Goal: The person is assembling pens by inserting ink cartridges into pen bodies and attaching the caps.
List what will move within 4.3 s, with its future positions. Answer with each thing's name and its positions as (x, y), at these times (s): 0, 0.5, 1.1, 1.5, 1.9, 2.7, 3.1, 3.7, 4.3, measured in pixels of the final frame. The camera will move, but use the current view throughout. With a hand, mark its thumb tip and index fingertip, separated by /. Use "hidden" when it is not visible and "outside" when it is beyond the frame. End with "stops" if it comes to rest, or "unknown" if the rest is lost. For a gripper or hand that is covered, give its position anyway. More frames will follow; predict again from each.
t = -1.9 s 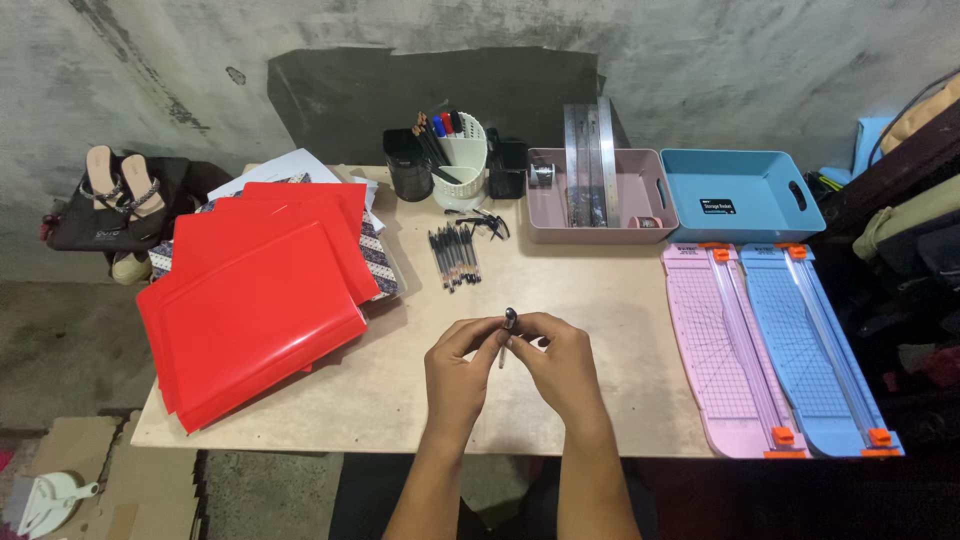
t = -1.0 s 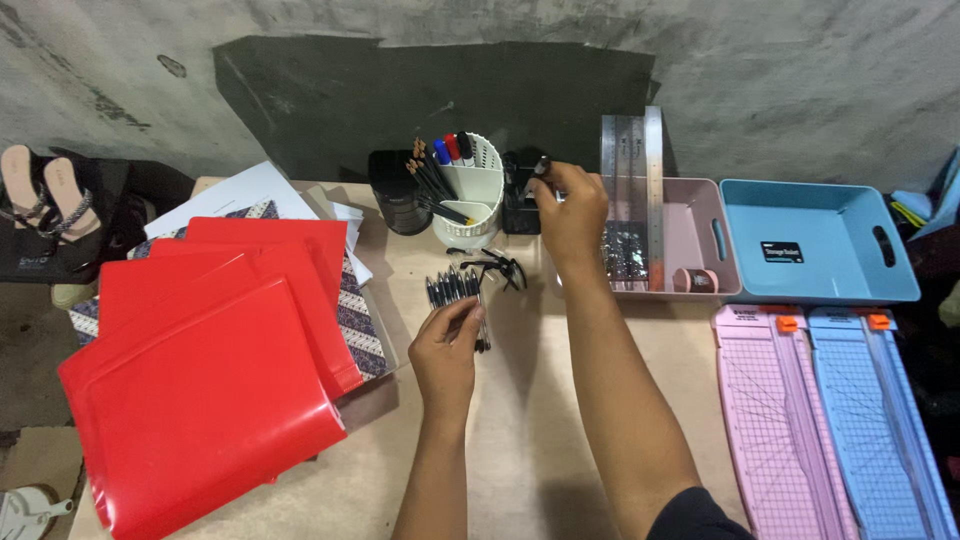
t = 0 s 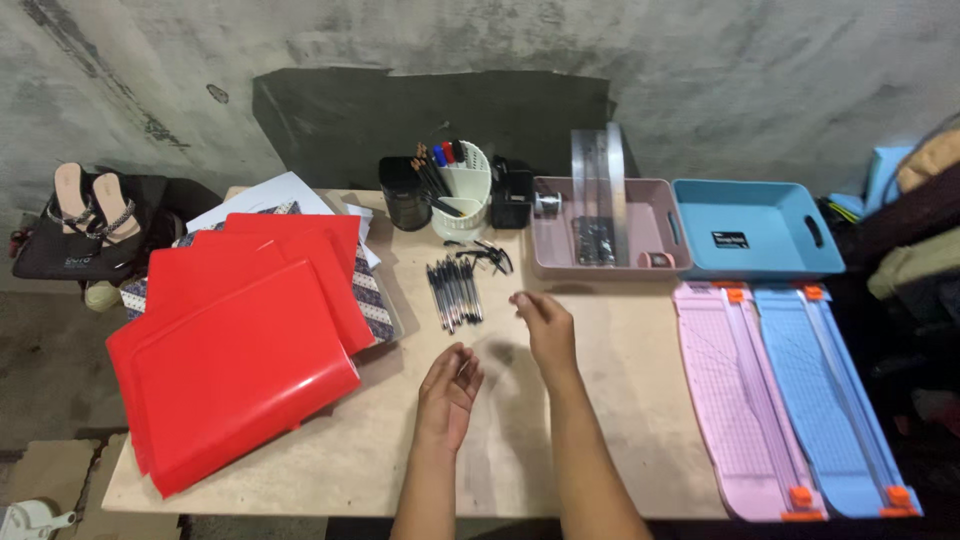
clear pen with black grip: hidden hidden hidden hidden hidden (506, 365) (505, 390) (509, 394) (515, 416)
left hand: (451, 359)/(459, 346) (409, 382)/(445, 354) (479, 422)/(478, 412) (479, 426)/(479, 411) (478, 423)/(476, 411) (479, 421)/(477, 413) (486, 417)/(480, 397) (506, 398)/(517, 378) (501, 387)/(514, 366)
right hand: (523, 297)/(518, 293) (593, 365)/(550, 342) (495, 415)/(495, 398) (488, 364)/(490, 355) (478, 306)/(483, 303) (513, 395)/(525, 399) (513, 419)/(520, 422) (522, 459)/(523, 451) (525, 454)/(511, 451)

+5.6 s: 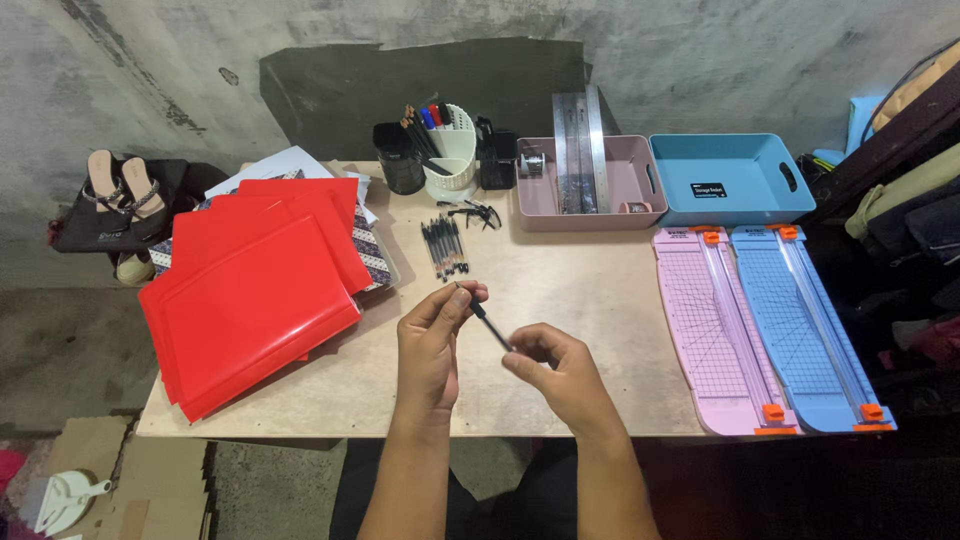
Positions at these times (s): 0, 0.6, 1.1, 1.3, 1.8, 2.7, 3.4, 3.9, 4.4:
clear pen with black grip: (486, 321) (488, 312) (486, 316) (487, 316) (481, 305) (497, 317) (514, 327) (481, 317) (484, 321)
left hand: (464, 294)/(472, 285) (453, 291)/(467, 281) (446, 287)/(462, 278) (449, 290)/(464, 280) (486, 304)/(498, 297) (498, 316)/(505, 302) (495, 327)/(499, 318) (452, 305)/(465, 306) (436, 299)/(454, 293)
right hand: (505, 360)/(510, 354) (520, 344)/(522, 349) (515, 343)/(512, 344) (511, 346)/(515, 346) (513, 335)/(504, 342) (508, 339)/(503, 344) (521, 326)/(522, 323) (529, 331)/(519, 332) (530, 330)/(522, 362)

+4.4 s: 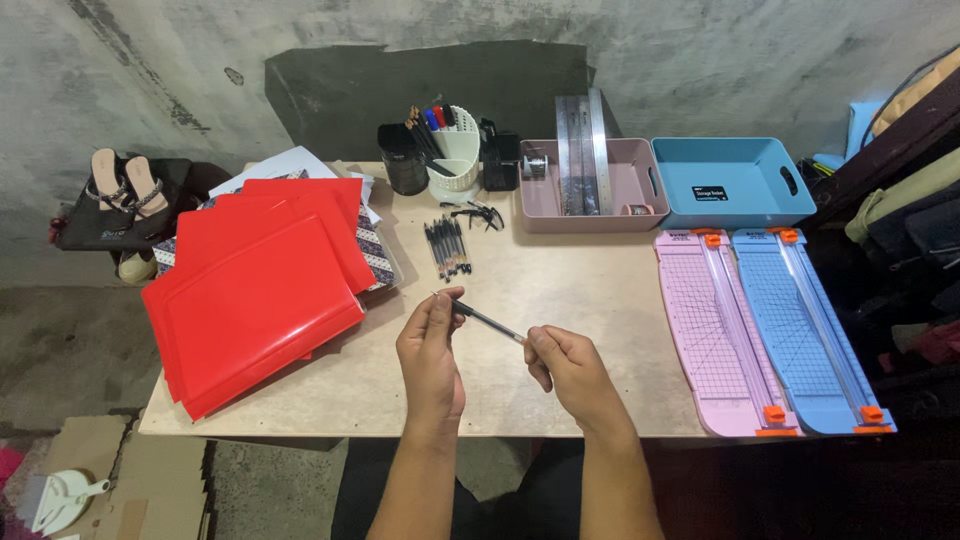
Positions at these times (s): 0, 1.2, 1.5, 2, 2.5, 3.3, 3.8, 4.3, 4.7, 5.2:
clear pen with black grip: (487, 321) (501, 316) (490, 318) (463, 319) (465, 318) (472, 315) (489, 307) (471, 333) stops
left hand: (440, 299)/(458, 293) (506, 320)/(513, 321) (491, 316)/(496, 320) (445, 306)/(462, 308) (435, 303)/(449, 299) (467, 308)/(470, 294) (493, 319)/(493, 314) (466, 312)/(470, 301) stops
right hand: (533, 331)/(525, 362) (512, 338)/(498, 352) (507, 337)/(498, 354) (497, 347)/(503, 378) (510, 342)/(508, 375) (492, 349)/(480, 350) (490, 352)/(476, 353) (482, 378)/(477, 385) (493, 347)/(488, 349) (489, 259)/(490, 252)

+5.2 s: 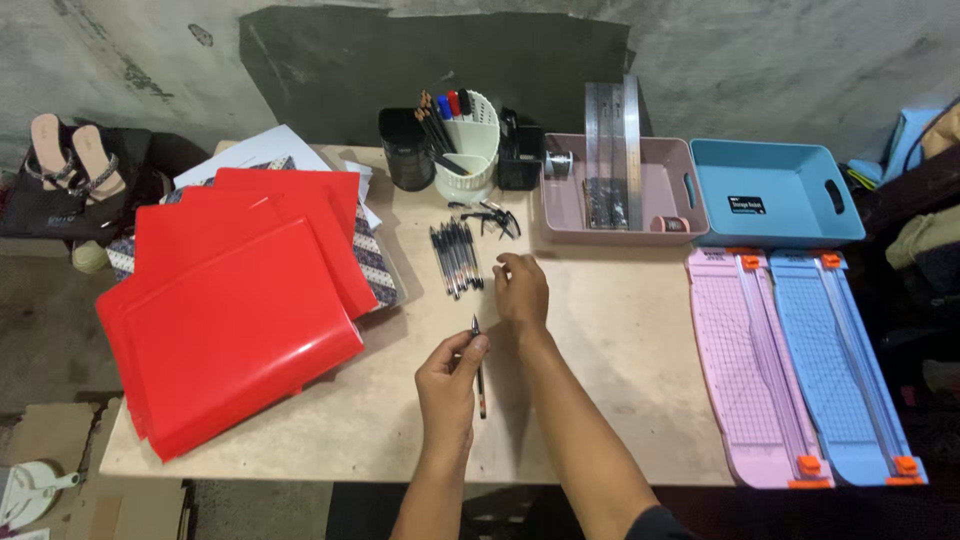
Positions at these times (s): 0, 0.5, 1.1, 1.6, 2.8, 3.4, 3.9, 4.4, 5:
clear pen with black grip: (478, 368) (467, 362) (483, 374) (520, 424) (520, 418) (521, 416) (532, 429) (526, 412) (507, 389)
clear pen cap: hidden hidden (501, 280) (549, 364) (530, 375) (530, 379) (548, 365) (538, 359) (505, 335)
left hand: (483, 343)/(480, 332) (468, 337)/(467, 330) (482, 346)/(487, 333) (531, 397)/(539, 381) (527, 399)/(538, 386) (528, 400)/(541, 397) (541, 406)/(556, 400) (537, 403)/(544, 385) (514, 377)/(521, 356)
right hand: (498, 268)/(500, 259) (490, 234)/(494, 229) (502, 287)/(506, 276) (561, 369)/(556, 350) (542, 379)/(533, 357) (539, 389)/(536, 365) (555, 373)/(553, 348) (557, 376)/(553, 346) (528, 394)/(514, 375)

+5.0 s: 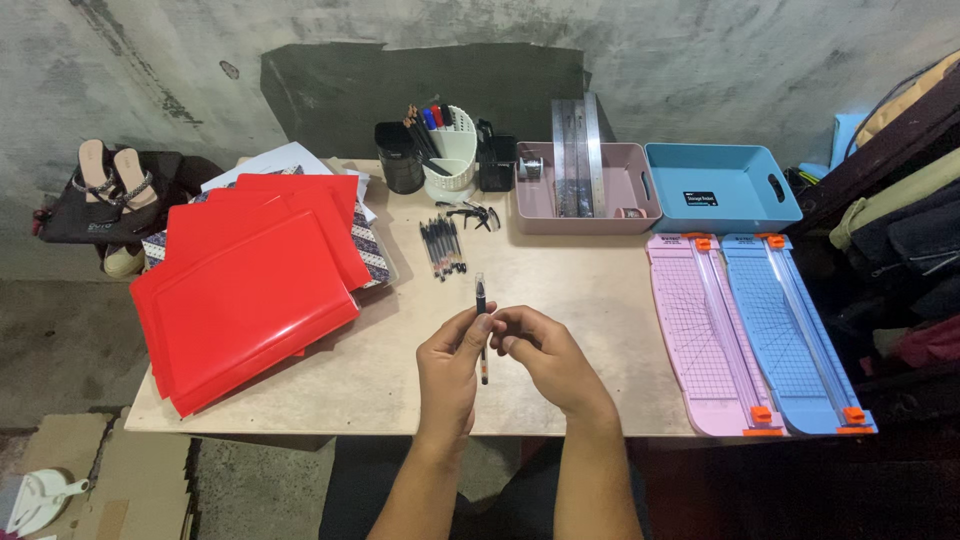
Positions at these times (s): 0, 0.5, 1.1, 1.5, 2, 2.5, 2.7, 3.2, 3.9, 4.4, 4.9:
clear pen with black grip: (483, 333) (481, 343) (482, 346) (483, 332) (464, 332) (461, 328) (459, 325) (458, 331) (479, 345) (484, 345) (491, 338)
clear pen cap: (480, 288) (467, 295) (472, 300) (482, 283) (458, 287) (455, 286) (454, 282) (456, 284) (478, 311) (486, 319) (493, 324)
black pen clip top: hidden hidden hidden hidden hidden hidden hidden (472, 277) (513, 300) (503, 314) (496, 314)
left hand: (488, 321)/(495, 307) (469, 307)/(477, 295) (476, 313)/(482, 300) (485, 321)/(491, 312) (463, 320)/(469, 312) (460, 313)/(464, 306) (459, 312)/(464, 304) (458, 314)/(464, 299) (476, 327)/(490, 314) (480, 332)/(492, 326) (488, 335)/(496, 327)
right hand: (502, 341)/(490, 327) (487, 365)/(488, 367) (486, 369)/(490, 370) (483, 357)/(486, 362) (493, 278)/(493, 272) (464, 232)/(474, 235) (471, 235)/(476, 234) (480, 282)/(481, 262) (515, 308)/(510, 290) (507, 318)/(504, 299) (501, 322)/(498, 306)

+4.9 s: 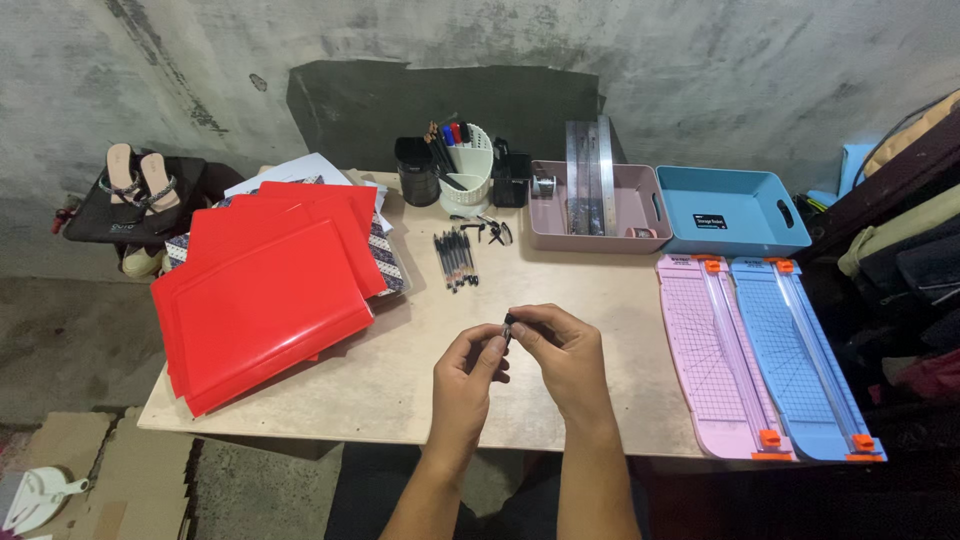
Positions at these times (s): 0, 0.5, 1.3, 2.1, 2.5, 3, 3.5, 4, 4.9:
clear pen with black grip: (502, 345) (503, 345) (491, 351) (539, 311) (549, 312) (535, 322) (502, 349) (514, 365) (535, 345)
clear pen cap: (506, 332) (507, 333) (486, 312) (497, 319) (503, 326) (493, 329) (485, 312) (528, 327) (552, 331)
black pen clip top: (509, 321) (510, 324) (485, 303) (488, 321) (497, 327) (484, 330) (481, 303) (531, 320) (557, 326)
left hand: (500, 341)/(508, 334) (503, 341)/(507, 336) (480, 321)/(483, 310) (485, 331)/(483, 314) (498, 338)/(495, 321) (492, 338)/(493, 325) (494, 338)/(495, 327) (522, 348)/(525, 348) (526, 367)/(528, 365)
right hand: (514, 329)/(511, 313) (511, 334)/(507, 317) (495, 346)/(494, 320) (552, 312)/(553, 302) (513, 328)/(512, 318) (571, 318)/(572, 312) (517, 386)/(520, 377) (522, 341)/(518, 326) (563, 306)/(552, 312)

